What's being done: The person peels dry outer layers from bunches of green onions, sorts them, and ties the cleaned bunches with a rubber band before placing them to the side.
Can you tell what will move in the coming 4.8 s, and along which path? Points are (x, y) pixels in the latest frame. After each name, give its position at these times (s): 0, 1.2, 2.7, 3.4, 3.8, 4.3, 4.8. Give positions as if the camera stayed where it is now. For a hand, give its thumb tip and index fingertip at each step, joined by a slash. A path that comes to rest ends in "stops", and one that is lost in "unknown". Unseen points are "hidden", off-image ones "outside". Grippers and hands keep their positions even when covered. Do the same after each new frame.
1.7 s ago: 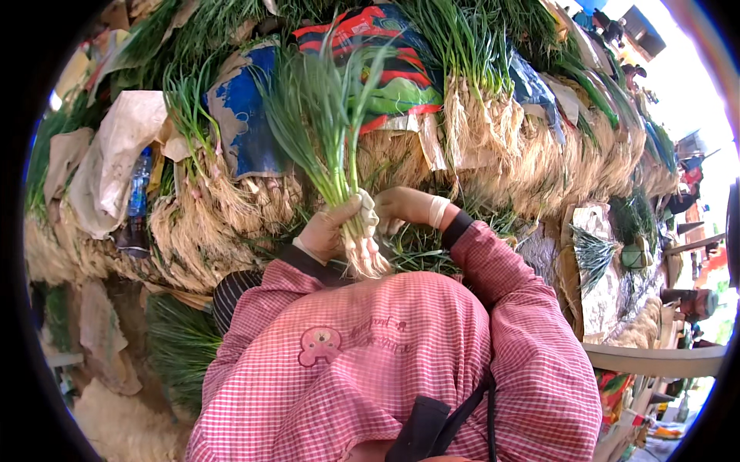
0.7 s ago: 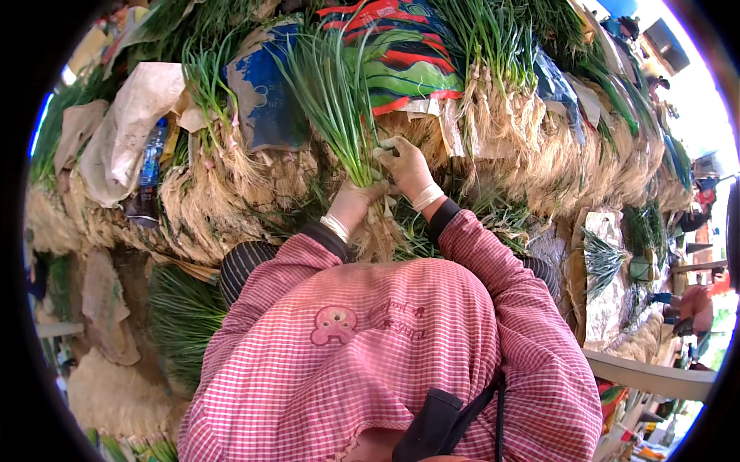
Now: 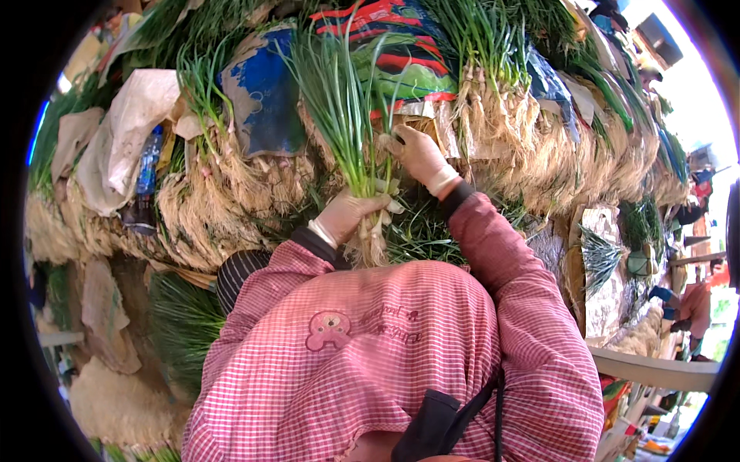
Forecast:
large bunch of green onions: (356, 162) (346, 156) (343, 153) (330, 153) (347, 163) (340, 159) (333, 142)
single green onion: hidden hidden (408, 131) (418, 106) hidden hidden hidden
left hand: (386, 197)/(393, 190) (377, 189)/(383, 186) (377, 177)/(391, 171) (361, 168)/(369, 145) (378, 185)/(389, 191) (364, 186)/(375, 167) (360, 178)/(368, 153)
right hand: (383, 138)/(393, 132) (397, 208)/(392, 204) (394, 201)/(391, 195) (413, 148)/(419, 143) (402, 181)/(401, 181) (432, 175)/(434, 173) (426, 158)/(427, 155)

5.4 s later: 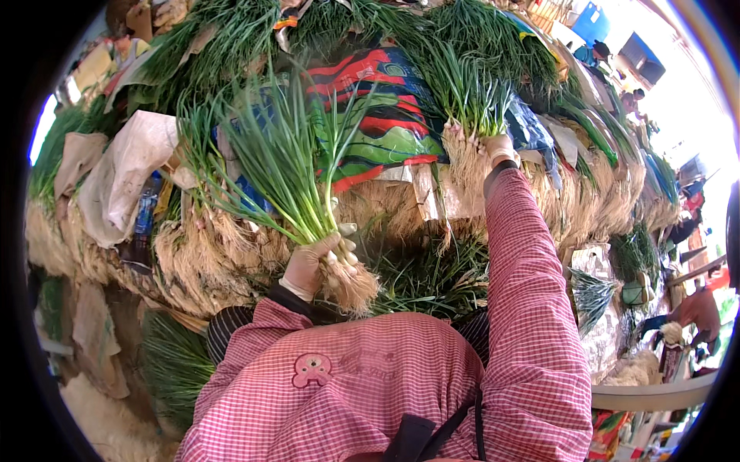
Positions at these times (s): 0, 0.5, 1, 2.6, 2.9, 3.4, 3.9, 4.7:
large bunch of green onions: (305, 208) (293, 201) (311, 225) (320, 226) (316, 200) (320, 219) (318, 242) (295, 224)
left hand: (335, 235)/(350, 231) (318, 226)/(330, 217) (345, 248)/(354, 247) (352, 272)/(358, 267) (365, 268)/(369, 268) (354, 265)/(364, 263) (335, 278)/(353, 247) (330, 246)/(347, 239)
right hand: (476, 136)/(487, 133) (436, 153)/(447, 140) (373, 253)/(373, 239) (331, 230)/(332, 217) (319, 230)/(334, 227) (363, 236)/(363, 234) (345, 267)/(337, 260) (373, 244)/(379, 238)

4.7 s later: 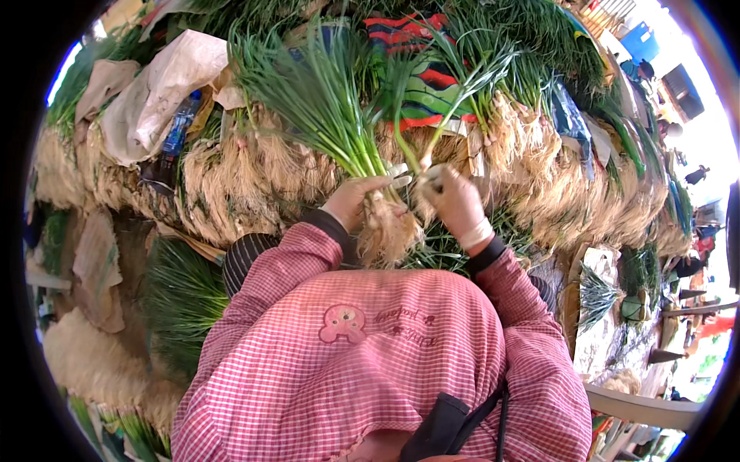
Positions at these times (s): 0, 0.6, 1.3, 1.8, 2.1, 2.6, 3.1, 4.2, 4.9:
large bunch of green onions: (353, 150) (364, 165) (370, 165) (383, 172) (356, 154) (360, 152) (368, 162) (352, 143) (362, 146)
left hand: (387, 176)/(401, 175) (390, 192)/(402, 199) (396, 195)/(408, 198) (405, 220)/(408, 207) (381, 186)/(390, 169) (391, 172)/(404, 166) (397, 192)/(412, 199) (362, 167)/(392, 154) (369, 160)/(398, 144)
right hand: (423, 186)/(430, 182) (395, 181)/(399, 181) (431, 159)/(426, 161) (405, 147)/(409, 137) (468, 135)/(474, 132) (417, 177)/(424, 175) (403, 151)/(393, 152) (501, 111)/(522, 108) (518, 223)/(521, 220)

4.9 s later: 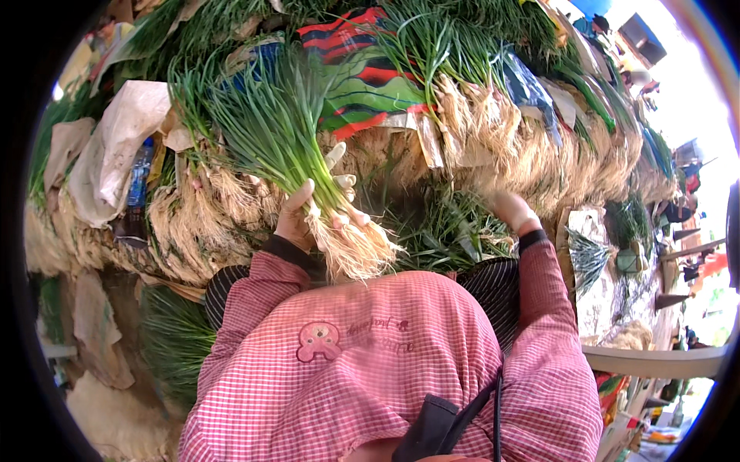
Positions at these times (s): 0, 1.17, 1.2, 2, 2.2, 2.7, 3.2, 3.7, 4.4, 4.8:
large bunch of green onions: (303, 167) (318, 172) (318, 171) (316, 178) (316, 181) (291, 161) (293, 171) (315, 167) (326, 194) (320, 193)
small handful of green onions: hidden hidden hidden hidden hidden hidden (428, 142) (465, 208) (393, 173) (369, 181)
left hand: (310, 182)/(342, 155) (349, 199)/(364, 201) (350, 199)/(364, 199) (338, 213)/(357, 199) (337, 214)/(356, 192) (315, 192)/(333, 167) (292, 186)/(331, 157) (325, 188)/(342, 171) (356, 218)/(378, 206) (354, 220)/(369, 220)
right hand: (490, 205)/(493, 202) (362, 160)/(347, 159) (366, 158)/(352, 158) (358, 157)/(356, 144) (351, 175)/(348, 166) (426, 93)/(434, 89) (456, 172)/(457, 165) (502, 250)/(495, 249) (398, 209)/(396, 187) (378, 227)/(379, 214)

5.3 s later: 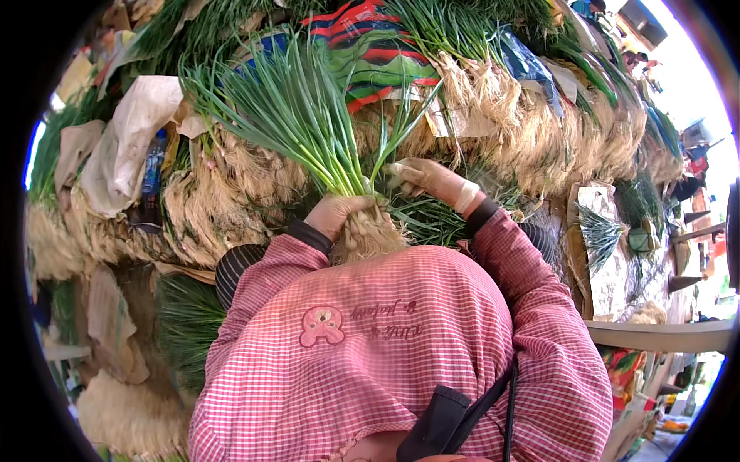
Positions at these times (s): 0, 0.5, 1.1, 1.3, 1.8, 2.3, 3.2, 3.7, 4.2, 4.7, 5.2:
large bunch of green onions: (333, 162) (305, 152) (304, 137) (303, 129) (308, 132) (323, 127) (333, 155) (317, 140) (330, 147) (330, 153) (331, 155)
small handful of green onions: (387, 148) (503, 98) hidden hidden hidden hidden hidden hidden hidden hidden hidden
single green onion: hidden hidden hidden hidden hidden (431, 72) (365, 127) hidden hidden hidden hidden
left hand: (370, 202)/(378, 196) (342, 183)/(350, 167) (315, 151)/(336, 137) (299, 141)/(335, 122) (299, 145)/(338, 125) (349, 143)/(360, 134) (367, 179)/(374, 182) (332, 159)/(353, 143) (355, 163)/(375, 157) (363, 173)/(377, 181) (361, 174)/(377, 170)
right hand: (394, 168)/(393, 172) (490, 127)/(483, 118) (450, 82)/(466, 67) (438, 69)/(454, 63) (489, 75)/(490, 74) (433, 110)/(437, 110) (371, 154)/(371, 157) (475, 97)/(478, 98) (389, 186)/(390, 182) (379, 128)/(387, 127) (375, 119)/(377, 124)

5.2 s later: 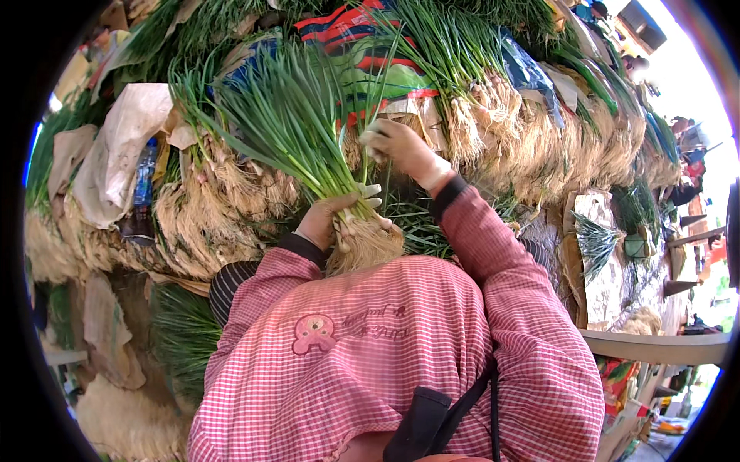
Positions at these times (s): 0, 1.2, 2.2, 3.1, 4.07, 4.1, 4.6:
large bunch of green onions: (324, 171) (305, 156) (328, 167) (326, 178) (329, 181) (331, 180) (314, 177)
small handful of green onions: hidden hidden (398, 145) (391, 156) (378, 158) (378, 155) hidden
left hand: (354, 192)/(371, 186) (327, 175)/(343, 158) (360, 186)/(375, 189) (351, 203)/(355, 214) (350, 209)/(361, 206) (351, 210)/(361, 209) (319, 197)/(350, 179)
right hand: (370, 134)/(372, 138) (447, 205)/(452, 203) (392, 184)/(391, 166) (370, 210)/(365, 195) (371, 193)/(378, 187) (374, 192)/(378, 186) (440, 129)/(445, 125)

